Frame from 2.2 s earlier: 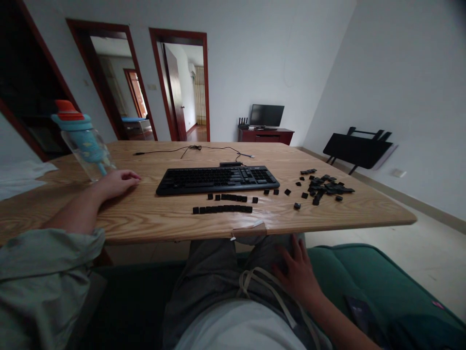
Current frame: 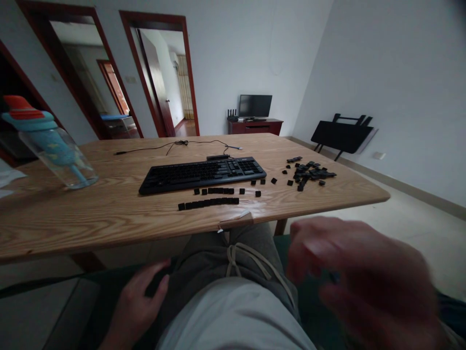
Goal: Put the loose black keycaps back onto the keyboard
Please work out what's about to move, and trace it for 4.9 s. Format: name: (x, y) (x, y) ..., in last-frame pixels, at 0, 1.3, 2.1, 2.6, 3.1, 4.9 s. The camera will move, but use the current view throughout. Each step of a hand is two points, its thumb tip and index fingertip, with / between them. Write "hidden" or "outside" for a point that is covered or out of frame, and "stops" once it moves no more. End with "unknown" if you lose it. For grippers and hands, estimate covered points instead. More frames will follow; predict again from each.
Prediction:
left hand: (172, 284)/(177, 258) (131, 184)/(136, 168) (135, 162)/(135, 154) (136, 162)/(137, 155) (137, 163)/(138, 156) (141, 162)/(142, 158)
right hand: (304, 254)/(274, 229) (241, 155)/(238, 155) (241, 170)/(238, 168) (240, 168)/(237, 168) (241, 169)/(237, 170) (234, 171)/(230, 165)

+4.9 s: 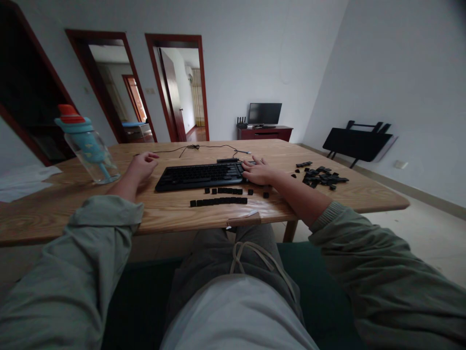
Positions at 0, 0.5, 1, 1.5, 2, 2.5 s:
black keycap: (333, 187) (333, 187) (316, 180) (300, 174) (253, 173) (264, 179)
right hand: (242, 173)/(239, 167) (334, 173)/(328, 173) unknown

